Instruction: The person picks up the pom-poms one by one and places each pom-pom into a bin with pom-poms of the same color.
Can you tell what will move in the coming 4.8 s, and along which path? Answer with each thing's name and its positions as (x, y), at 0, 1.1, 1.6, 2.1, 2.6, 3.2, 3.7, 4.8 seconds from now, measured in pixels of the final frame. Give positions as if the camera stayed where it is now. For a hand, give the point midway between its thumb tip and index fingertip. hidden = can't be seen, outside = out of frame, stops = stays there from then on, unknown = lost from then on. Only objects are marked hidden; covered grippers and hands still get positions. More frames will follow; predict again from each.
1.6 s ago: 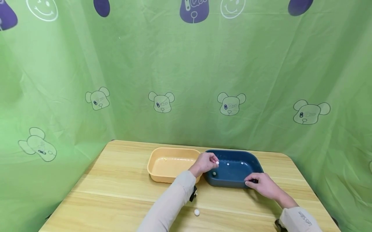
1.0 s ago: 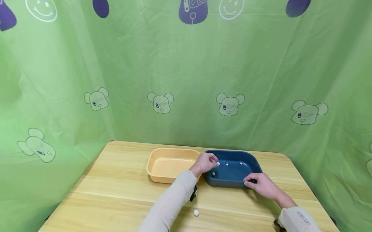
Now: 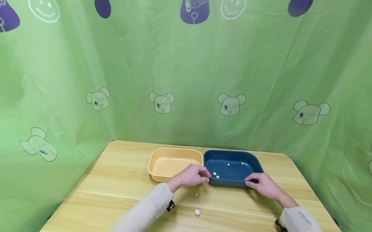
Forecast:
left hand: (218, 178) (206, 192) (206, 194) (205, 196) (206, 198) (208, 197) (211, 195) (220, 180)

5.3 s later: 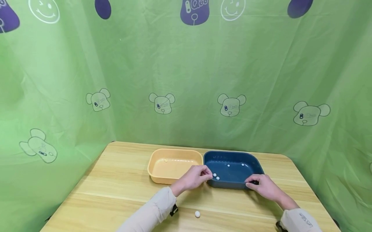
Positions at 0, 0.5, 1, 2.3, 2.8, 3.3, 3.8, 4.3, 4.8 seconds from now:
small white pom-pom: hidden (212, 172) (213, 166) (217, 161) (220, 162) (222, 165) (235, 179) stops
left hand: (221, 176) (221, 172) (224, 166) (227, 162) (229, 162) (232, 164) (232, 164) (228, 172) (222, 190)

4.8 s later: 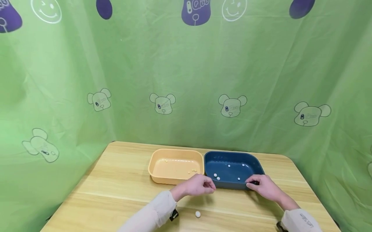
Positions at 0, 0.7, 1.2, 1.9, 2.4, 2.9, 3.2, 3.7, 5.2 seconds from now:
large white pom-pom: (198, 214) (198, 214) (198, 214) (198, 214) (198, 214) (199, 214) (201, 210) (204, 205) (210, 188)
left hand: (222, 190) (210, 208) (207, 211) (207, 213) (207, 214) (207, 214) (209, 211) (212, 206) (220, 189)

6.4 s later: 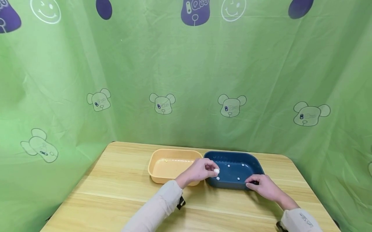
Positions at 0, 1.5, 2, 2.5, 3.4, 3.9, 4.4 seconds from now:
large white pom-pom: (216, 171) (217, 161) (218, 161) (218, 162) (216, 162) (218, 161) (224, 172)
left hand: (227, 173) (227, 162) stops

